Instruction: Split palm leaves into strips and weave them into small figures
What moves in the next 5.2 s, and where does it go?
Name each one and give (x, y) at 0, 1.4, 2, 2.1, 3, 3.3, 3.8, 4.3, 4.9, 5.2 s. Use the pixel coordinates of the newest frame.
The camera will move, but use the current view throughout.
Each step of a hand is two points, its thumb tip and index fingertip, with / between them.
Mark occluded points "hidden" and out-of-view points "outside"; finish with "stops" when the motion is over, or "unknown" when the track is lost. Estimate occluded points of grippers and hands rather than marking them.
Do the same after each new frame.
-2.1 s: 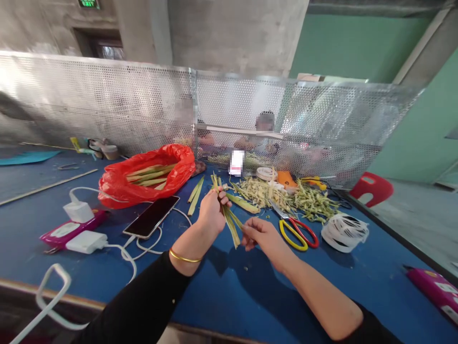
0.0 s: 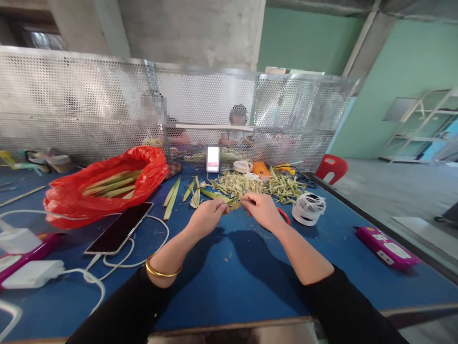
bunch of green palm leaf strips: (223, 206) (204, 198) (206, 201) (207, 201) (219, 226) (211, 230) (215, 232) (214, 232) (224, 242) (223, 240)
scissors with red and yellow handles: (281, 215) (266, 198) (250, 210) (250, 210) (277, 212) stops
left hand: (228, 207)/(229, 215) (210, 196)/(214, 201) (213, 196)/(217, 202) (213, 195)/(218, 202) (231, 204)/(234, 211) (217, 199)/(219, 202) (216, 202)/(217, 201) (216, 198)/(217, 199) (234, 208)/(236, 209) (238, 209)/(241, 215)
right hand: (242, 203)/(242, 208) (259, 201)/(257, 193) (239, 210)/(239, 205) (240, 210)/(240, 206) (243, 199)/(241, 202) (265, 193)/(262, 194) (222, 244)/(223, 245) (224, 246)/(224, 239) (239, 205)/(239, 209) (239, 204)/(241, 209)

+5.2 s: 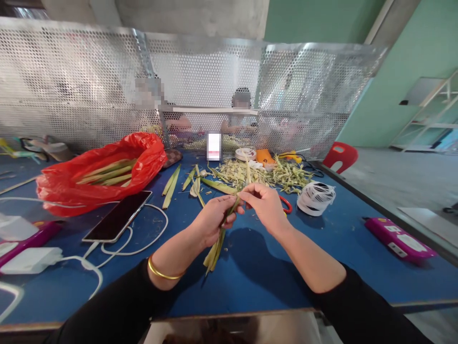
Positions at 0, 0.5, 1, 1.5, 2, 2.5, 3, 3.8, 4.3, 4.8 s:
bunch of green palm leaf strips: (221, 230) (221, 229) (223, 229) (218, 231) (219, 237) (221, 237) (219, 240) (220, 242) (220, 240) (230, 258)
white spool of string: (315, 199) (315, 199) (315, 199) (315, 199) (308, 195) (307, 194) (304, 193) (304, 193) (310, 193) (320, 193)
left hand: (238, 198)/(242, 205) (243, 197)/(242, 209) (243, 196)/(244, 207) (235, 197)/(234, 205) (241, 203)/(240, 212) (238, 203)/(238, 209) (240, 205)/(240, 213) (243, 208)/(241, 216) (240, 207)/(241, 215) (263, 230)/(257, 234)
right hand: (239, 193)/(241, 199) (242, 191)/(245, 197) (241, 191)/(245, 198) (295, 181)/(314, 174) (316, 201)/(302, 181) (302, 201)/(305, 203) (302, 201)/(300, 204) (300, 169)/(298, 173) unknown

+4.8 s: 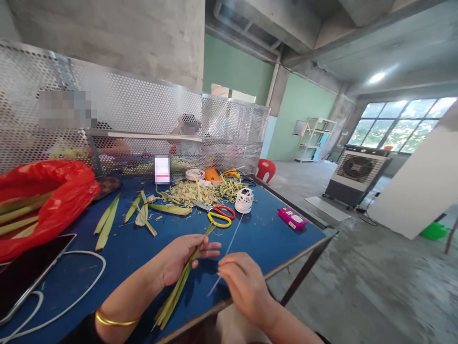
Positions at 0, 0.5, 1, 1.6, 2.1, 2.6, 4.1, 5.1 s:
bunch of green palm leaf strips: (186, 272) (182, 275) (154, 253) (150, 250) (145, 246) (133, 241) (133, 242) (162, 251)
scissors with red and yellow handles: (217, 214) (217, 214) (217, 214) (217, 214) (220, 205) (238, 181) hidden (220, 213)
length of thin white string: (228, 250) (207, 244) (197, 228) (190, 220) (190, 218) (200, 218) (190, 228) (181, 238)
left hand: (212, 238)/(208, 243) (206, 237)/(204, 242) (183, 219)/(179, 226) (173, 214)/(171, 219) (167, 211)/(165, 216) (153, 209)/(151, 211) (155, 205)/(155, 210) (185, 218)/(185, 225)
right hand: (227, 274)/(220, 276) (199, 281)/(196, 286) (229, 232)/(225, 231) (222, 208)/(222, 206) (218, 201)/(220, 197) (233, 182)/(242, 172) unknown

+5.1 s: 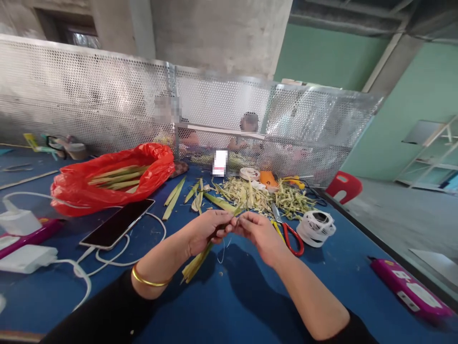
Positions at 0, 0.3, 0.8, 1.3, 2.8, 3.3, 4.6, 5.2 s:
bunch of green palm leaf strips: (208, 245) (208, 245) (207, 241) (210, 232) (206, 222) (210, 224) (216, 225) (210, 224)
length of thin white string: (228, 239) (228, 236) (241, 224) (244, 228) (231, 219) (231, 218) (238, 215) hidden
left hand: (236, 218)/(234, 225) (236, 216)/(233, 224) (233, 211)/(234, 219) (234, 216)/(234, 229) (227, 210)/(228, 221) (226, 211)/(228, 223) (235, 212)/(237, 222) (228, 214)/(229, 225)
right hand: (237, 218)/(237, 225) (236, 218)/(238, 228) (243, 216)/(244, 224) (254, 208)/(252, 216) (235, 228)/(236, 237) (237, 226)/(236, 237) (247, 213)/(248, 221) (242, 224)/(240, 236)

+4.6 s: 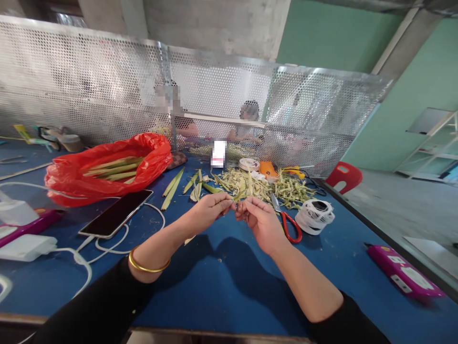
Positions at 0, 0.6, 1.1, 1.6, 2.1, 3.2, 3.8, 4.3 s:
bunch of green palm leaf strips: (213, 214) (206, 214) (216, 217) (206, 218) (212, 216) (193, 236) (196, 261) (205, 270)
left hand: (232, 201)/(234, 211) (225, 204)/(226, 214) (234, 213)/(235, 225) (226, 209)/(228, 219) (235, 212)/(233, 224) (217, 229)/(221, 229) (208, 238)/(210, 235) (211, 238)/(209, 243)
right hand: (245, 202)/(245, 210) (239, 213)/(237, 224) (250, 204)/(252, 208) (237, 211)/(234, 219) (245, 208)/(247, 211) (234, 218)/(233, 227) (235, 231)/(232, 240) (232, 234)/(229, 244)

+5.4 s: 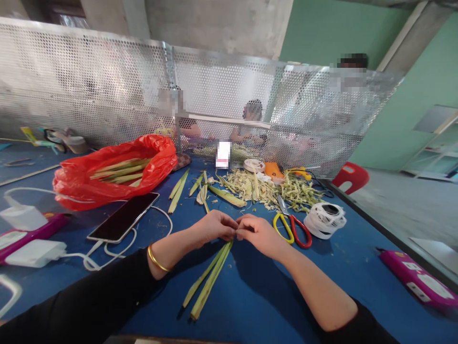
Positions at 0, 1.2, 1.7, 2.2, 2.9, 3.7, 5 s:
bunch of green palm leaf strips: (213, 270) (213, 270) (210, 267) (211, 264) (215, 265) (207, 257) (212, 252)
length of thin white string: (235, 236) (240, 232) (234, 230) (237, 231) (234, 222) (237, 228) (238, 219)
left hand: (238, 235)/(241, 232) (240, 229)/(237, 230) (238, 223)/(235, 224) (238, 225)/(235, 225) (227, 226)/(233, 229) (231, 222)/(235, 225) (224, 214)/(224, 220)
right hand: (238, 232)/(241, 240) (242, 230)/(241, 233) (238, 227)/(239, 230) (245, 220)/(240, 214) (239, 228)/(233, 225) (240, 225)/(232, 225) (252, 234)/(252, 237)

